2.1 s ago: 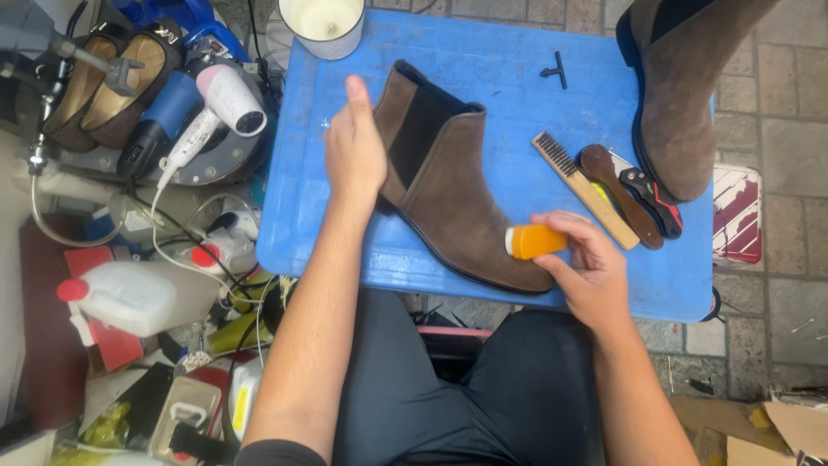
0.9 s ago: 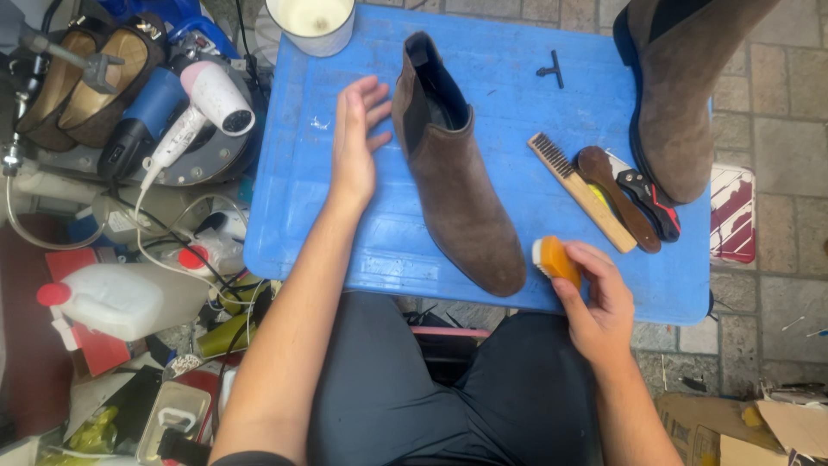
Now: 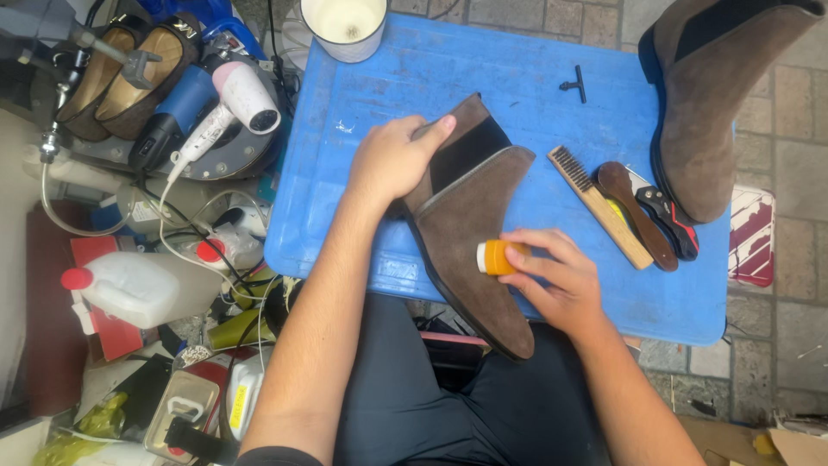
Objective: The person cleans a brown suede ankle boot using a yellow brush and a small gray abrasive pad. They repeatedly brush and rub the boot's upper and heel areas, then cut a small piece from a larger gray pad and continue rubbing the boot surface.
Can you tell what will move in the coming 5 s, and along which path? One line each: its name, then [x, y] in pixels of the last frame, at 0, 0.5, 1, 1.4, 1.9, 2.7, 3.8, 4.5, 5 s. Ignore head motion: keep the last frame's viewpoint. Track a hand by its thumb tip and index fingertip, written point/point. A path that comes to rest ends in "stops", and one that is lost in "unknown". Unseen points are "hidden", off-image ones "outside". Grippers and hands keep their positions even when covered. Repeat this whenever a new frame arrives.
brown suede ankle boot: [468, 220] [461, 213] [466, 218] [469, 215] [469, 212] [474, 209] [475, 192] [436, 207] [339, 253]
yellow-orange brush: [502, 258] [546, 150] [533, 164] [538, 290] [506, 251] [526, 273] [482, 227] [531, 174] hidden
left hand: [452, 119]/[428, 140] [447, 121]/[422, 139] [455, 126]/[428, 140] [454, 128]/[423, 136] [456, 126]/[423, 136] [455, 122]/[426, 139] [455, 119]/[424, 135] [415, 115]/[412, 119] [338, 223]/[341, 206]
right hand: [499, 278]/[504, 251] [528, 179]/[549, 154] [517, 189]/[531, 161] [539, 321]/[530, 295] [512, 279]/[505, 252] [528, 309]/[521, 276] [473, 233]/[484, 205] [533, 187]/[549, 173] unknown

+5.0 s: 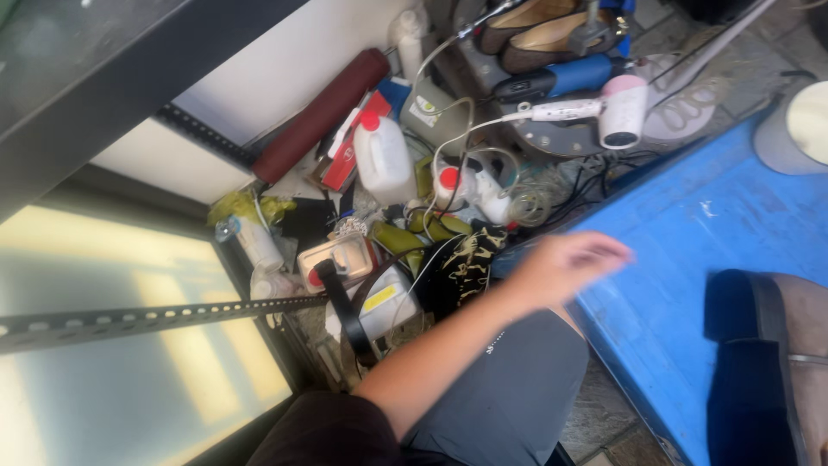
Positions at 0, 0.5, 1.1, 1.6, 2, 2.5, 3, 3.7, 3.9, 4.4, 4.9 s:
black cloth with pale yellow print: [459, 269] [459, 269] [459, 269] [459, 269] [459, 269] [459, 254] [427, 244] [393, 226] stops
large gray abrasive sheet with blue back: hidden hidden hidden hidden hidden hidden [429, 301] [457, 283] [460, 294] [462, 292] [454, 295]
left hand: [613, 264]/[622, 253] [302, 193]/[319, 190] [286, 239]/[318, 229] [262, 236]/[314, 225] [268, 236]/[314, 227] [481, 310]/[482, 285] [406, 244]/[393, 237] [465, 285]/[473, 285] [459, 284]/[469, 280] [463, 295]/[465, 283] [429, 285]/[432, 277]

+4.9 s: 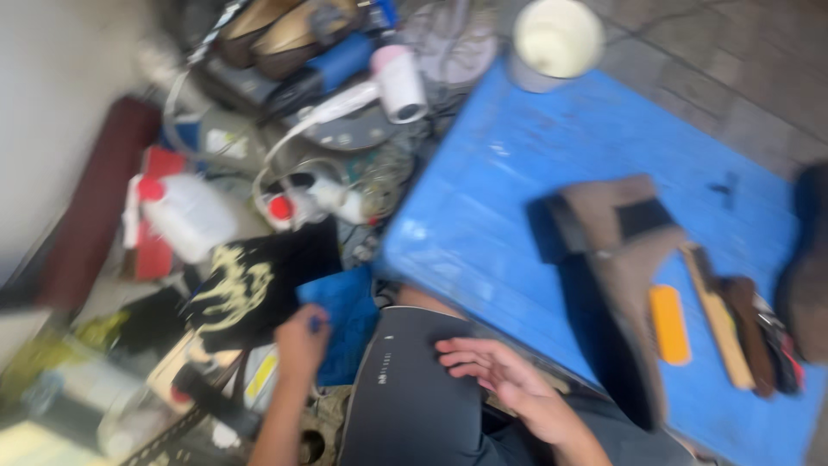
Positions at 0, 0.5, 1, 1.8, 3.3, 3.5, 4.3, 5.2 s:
large gray abrasive sheet with blue back: [339, 324] [312, 287] [479, 275] [511, 258] [511, 256] [507, 260] [487, 266] [503, 243]
black and red folding knife: [779, 356] [779, 356] outside outside hidden outside stops
yellow-handled blade: hidden [738, 292] hidden hidden [824, 328] [747, 311] [516, 260] [538, 284]
left hand: [323, 322]/[322, 314] [342, 297]/[329, 268] [485, 297]/[499, 278] [499, 270]/[513, 242] [505, 276]/[511, 232] [505, 278]/[510, 234] [500, 285]/[511, 235] [475, 264]/[500, 246]
right hand: [504, 384]/[454, 344] [677, 373]/[658, 341] [818, 332]/outside [811, 369]/[816, 363] [810, 323]/[822, 331] [706, 330]/[727, 331] [521, 276]/[518, 258] [543, 289]/[545, 282]

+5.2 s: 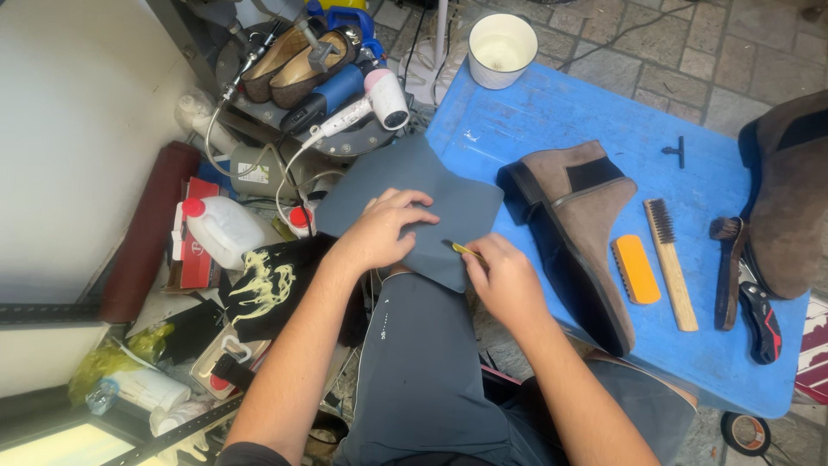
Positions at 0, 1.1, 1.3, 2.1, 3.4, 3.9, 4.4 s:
large gray abrasive sheet with blue back: [408, 210] [421, 196] [416, 211] [418, 224] [163, 242] stops
small gray abrasive piece: hidden hidden hidden [464, 250] [502, 325] [498, 297] [551, 331]
yellow-handled blade: [464, 251] [496, 268] [496, 268] [497, 236] [637, 370] [668, 250] [702, 280]
left hand: [414, 243]/[434, 225] [418, 246]/[437, 205] [426, 253]/[427, 206] [428, 240]/[432, 210] [505, 332]/[505, 304] [503, 314]/[492, 302] [553, 342]/[543, 318]
right hand: [468, 255]/[470, 249] [497, 273]/[504, 274] [499, 278]/[502, 300] [466, 243]/[488, 255] [590, 348]/[614, 370] [660, 256]/[678, 248] [579, 352]/[579, 339]

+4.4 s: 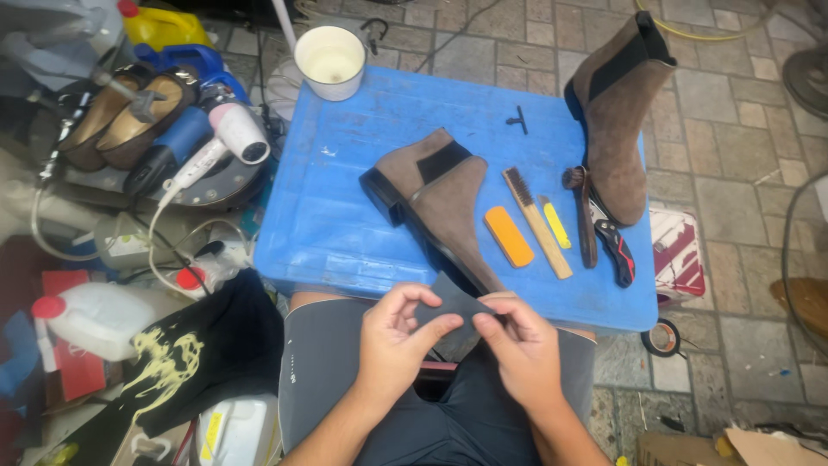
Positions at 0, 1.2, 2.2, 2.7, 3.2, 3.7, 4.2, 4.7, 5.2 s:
small gray abrasive piece: [450, 308] [459, 323] [390, 314] [328, 247] [328, 242] [321, 253] [324, 245] [330, 243] [333, 253]
yellow-handled blade: [555, 223] [555, 223] [555, 223] [545, 198] [478, 196] [322, 241] [324, 241] [335, 252] [358, 246]
left hand: [452, 319]/[438, 300] [453, 318]/[451, 312] [384, 305]/[386, 301] [319, 242]/[315, 229] [331, 255]/[322, 236] [330, 256]/[321, 236] [330, 256]/[322, 235] [331, 255]/[322, 236] [331, 266]/[320, 248]
right hand: [480, 319]/[478, 306] [471, 321]/[474, 294] [403, 289]/[399, 290] [551, 204]/[553, 193] [482, 208]/[487, 202] [337, 247]/[338, 236] [337, 247]/[339, 242] [347, 262]/[348, 253] [370, 249]/[372, 247]

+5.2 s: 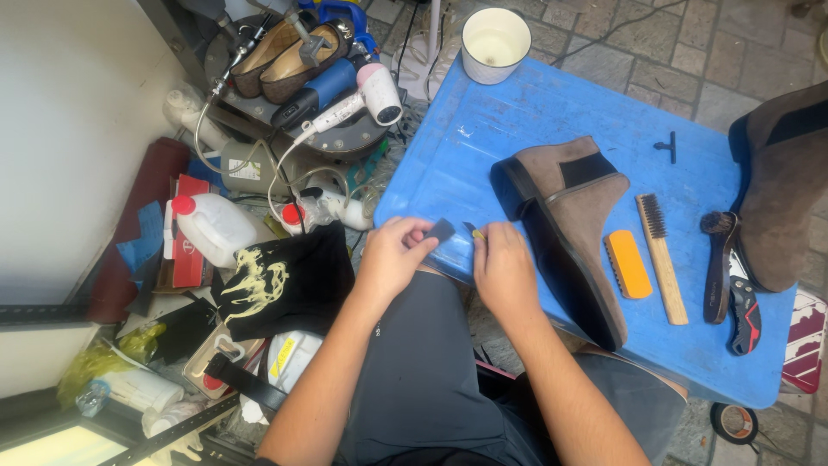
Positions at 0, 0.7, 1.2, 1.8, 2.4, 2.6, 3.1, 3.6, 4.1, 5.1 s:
brown suede ankle boot: [567, 223] [567, 223] [567, 223] [567, 223] [567, 223] [571, 216] [534, 228] [513, 238] [507, 257] [514, 250]
small gray abrasive piece: [439, 233] [509, 302] [574, 316] [527, 288] [616, 289] [622, 294] [595, 296] [528, 252] [515, 241] [501, 252]
yellow-handled blade: [475, 233] [566, 309] [624, 347] [662, 251] [697, 250] stops
left hand: [434, 244]/[428, 225] [506, 300]/[501, 290] [567, 316]/[565, 303] [527, 285]/[513, 268] [604, 298]/[566, 232] [604, 315]/[540, 220] [485, 299]/[470, 206] [461, 291]/[465, 224] [467, 291]/[477, 232] [462, 290]/[474, 231]
right hand: [478, 239]/[480, 238] [523, 285]/[547, 316] [603, 308]/[614, 341] [645, 249]/[679, 235] [613, 306]/[617, 288] [607, 322]/[627, 293] [598, 305]/[603, 294] [527, 268]/[532, 255] [508, 259]/[511, 245] [499, 271]/[496, 249]

